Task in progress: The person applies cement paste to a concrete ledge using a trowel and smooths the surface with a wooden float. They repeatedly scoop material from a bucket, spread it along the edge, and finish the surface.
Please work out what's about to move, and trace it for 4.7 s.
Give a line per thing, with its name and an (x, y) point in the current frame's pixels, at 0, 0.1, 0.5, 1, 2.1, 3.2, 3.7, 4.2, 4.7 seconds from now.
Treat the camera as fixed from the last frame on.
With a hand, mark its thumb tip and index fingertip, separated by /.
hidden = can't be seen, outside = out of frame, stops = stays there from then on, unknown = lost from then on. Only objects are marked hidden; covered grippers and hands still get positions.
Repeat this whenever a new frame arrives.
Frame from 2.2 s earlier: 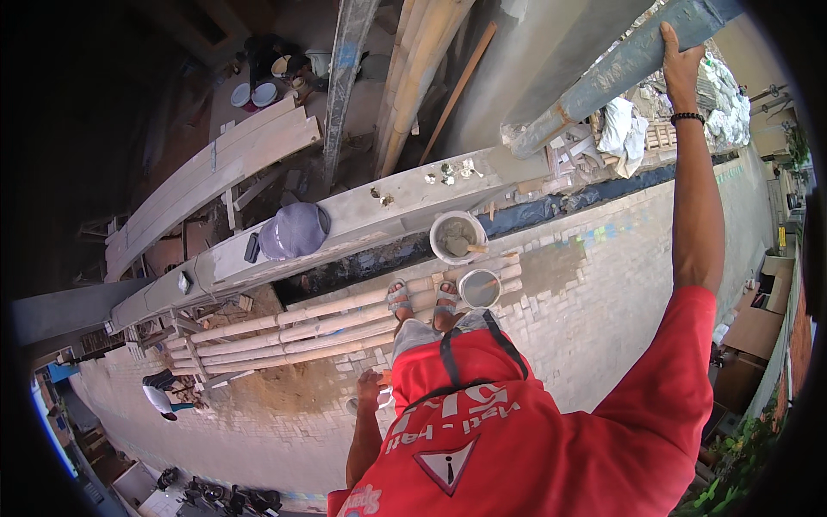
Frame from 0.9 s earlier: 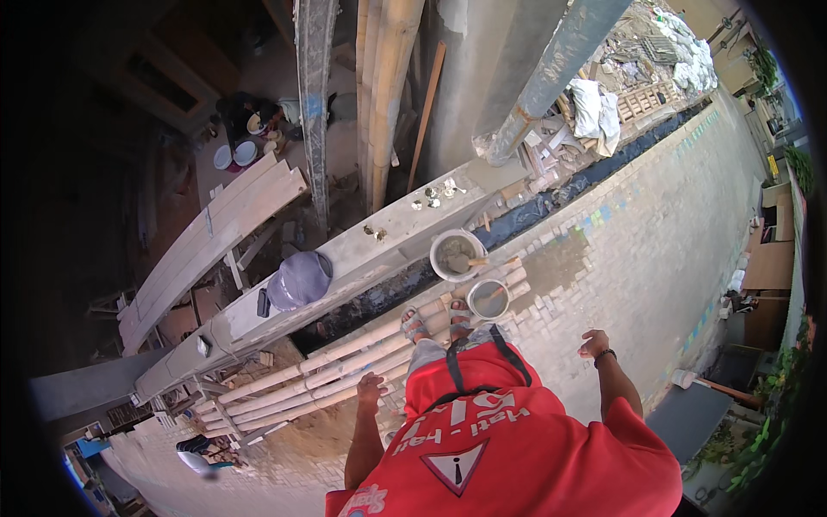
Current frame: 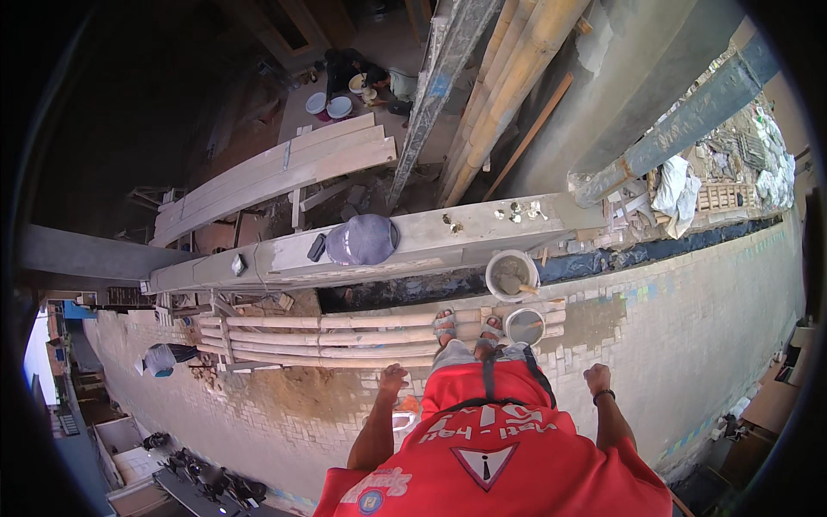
left hand: (402, 368)/(401, 364) (399, 379)/(397, 369) (403, 382)/(402, 376) (415, 393)/(407, 387) (452, 288)/(486, 278) (496, 371)/(505, 333) (467, 331)/(455, 321) (378, 400)/(377, 399) (386, 424)/(383, 421)
right hand: (587, 373)/(588, 375) (583, 367)/(585, 369) (591, 357)/(594, 358) (583, 339)/(582, 340) (462, 324)/(457, 292) (533, 312)/(541, 317) (475, 354)/(470, 343) (541, 343)/(541, 340) (538, 299)/(541, 296)

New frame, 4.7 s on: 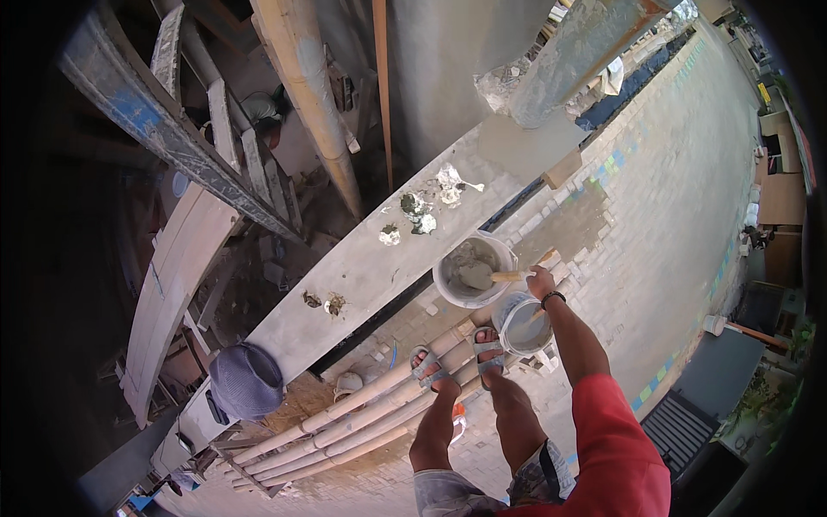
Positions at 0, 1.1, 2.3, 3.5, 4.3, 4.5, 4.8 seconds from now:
white bucket of cement paste: (472, 269) (472, 267) (479, 334) (577, 328) (533, 318) (513, 300) (490, 278)
wooden-handled trowel: (487, 275) (478, 282) (486, 348) (583, 336) (542, 324) (519, 312) (496, 287)
left hand: (431, 515)/(426, 510) (423, 497)/(415, 489) outside outside/(377, 507) outside/(391, 515) outside/(391, 512) (369, 477)/(367, 468)
right hand: (527, 277)/(529, 268) (490, 265)/(488, 266) (475, 330)/(478, 330) (565, 333)/(565, 327) (529, 318)/(527, 313) (513, 303)/(512, 297) (486, 281)/(488, 274)

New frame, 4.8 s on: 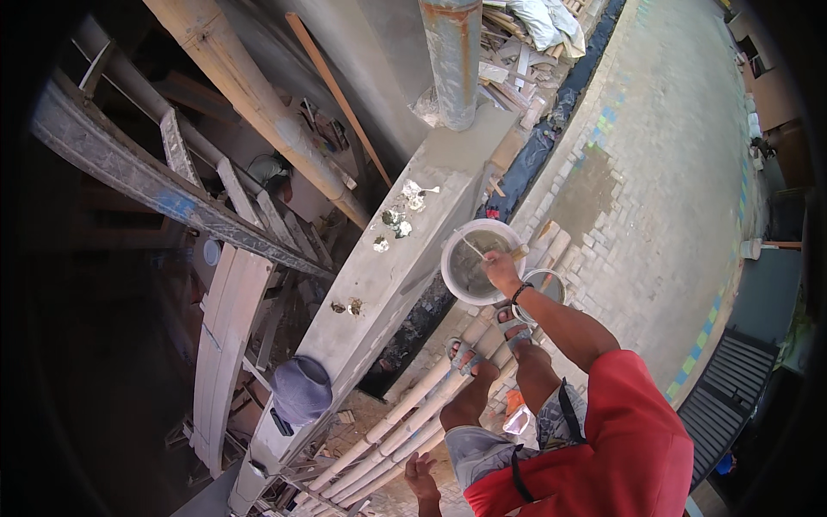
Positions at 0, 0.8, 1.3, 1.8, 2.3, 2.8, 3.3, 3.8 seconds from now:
left hand: (419, 459)/(417, 453) (459, 299)/(455, 310) (462, 284)/(458, 286) (470, 282)/(463, 278) (468, 282)/(464, 277) (472, 287)/(468, 284) (451, 291)/(464, 282) (453, 290)/(466, 282)
right hand: (482, 265)/(484, 259) (471, 252)/(466, 245) (481, 249)/(472, 246) (495, 239)/(488, 237) (499, 242)/(492, 240) (499, 250)/(493, 248) (494, 259)/(489, 254) (510, 263)/(509, 257)

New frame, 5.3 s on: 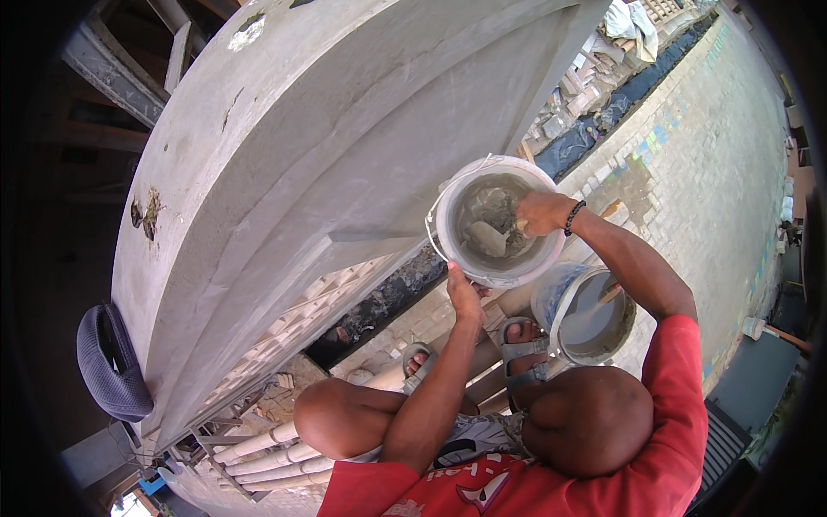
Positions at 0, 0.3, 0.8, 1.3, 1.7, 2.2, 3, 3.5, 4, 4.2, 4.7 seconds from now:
white bucket of cement paste: (500, 221) (499, 221) (497, 222) (500, 222) (506, 223) (521, 225) stops
wooden-handled trowel: (498, 237) (500, 238) (501, 236) (565, 209) (659, 184) (734, 171) hidden hidden outside outside outside
left hand: (447, 262)/(469, 260) (446, 262)/(469, 260) (447, 262)/(468, 259) (437, 257)/(457, 254) (467, 255)/(448, 248) (625, 77)/(647, 45) (601, 14)/outside stops
right hand: (530, 232)/(528, 222) (537, 237)/(532, 223) (545, 237)/(540, 228) (601, 242)/(587, 229) (665, 242)/(648, 226) (727, 230)/(706, 202) (758, 101)/(745, 83) unknown

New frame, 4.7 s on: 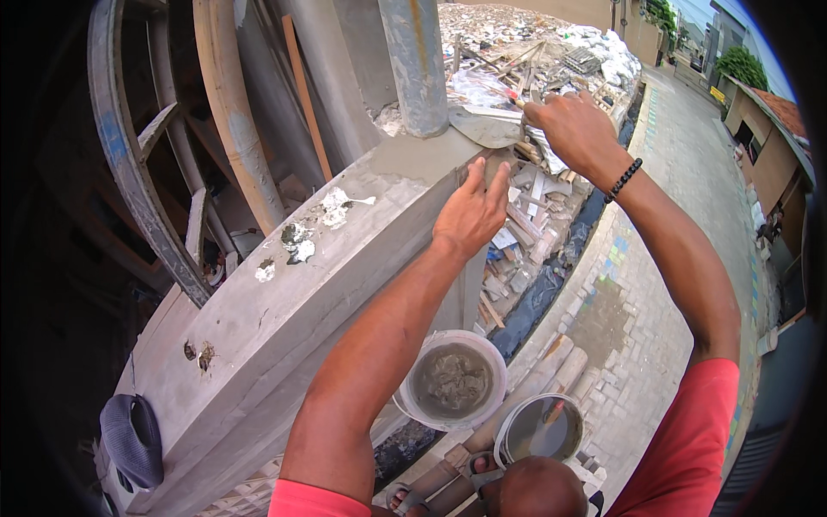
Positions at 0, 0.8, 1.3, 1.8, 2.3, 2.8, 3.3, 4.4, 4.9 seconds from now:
wooden-handled trowel: (498, 129) (551, 125) (500, 121) (533, 140) (511, 114) (490, 124) (533, 139) (498, 139) (539, 154)
right hand: (547, 120)/(544, 120) (615, 129)/(607, 127) (543, 112)/(540, 111) (583, 143)/(581, 141) (557, 112)/(556, 113) (531, 122)/(529, 124) (579, 143)/(576, 143) (552, 132)/(546, 130) (603, 156)/(591, 152)

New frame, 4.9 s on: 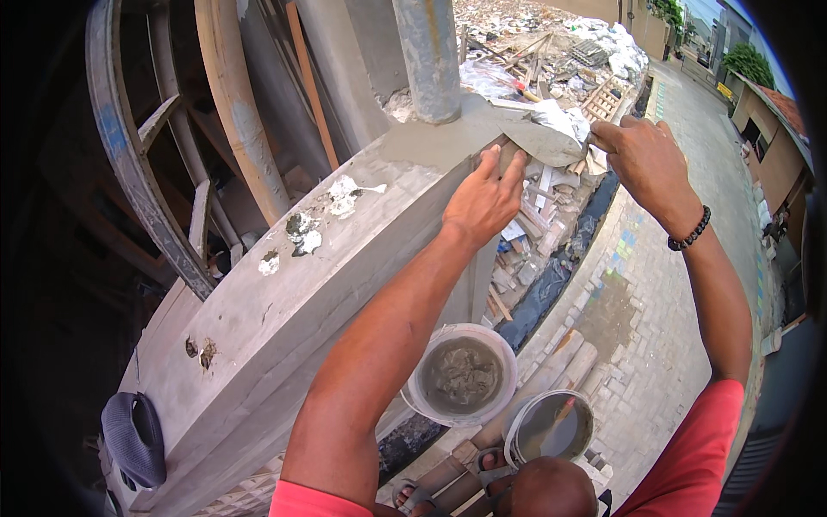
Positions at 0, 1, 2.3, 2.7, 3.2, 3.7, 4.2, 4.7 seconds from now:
wooden-handled trowel: (556, 142) (541, 124) (524, 118) (578, 138) (516, 119) (513, 132) (584, 163) (520, 126)
right hand: (622, 146)/(610, 142) (592, 124)/(586, 122) (567, 120)/(566, 120) (634, 148)/(626, 144) (572, 115)/(566, 111) (574, 129)/(566, 124) (650, 171)/(636, 147) (576, 116)/(572, 115)

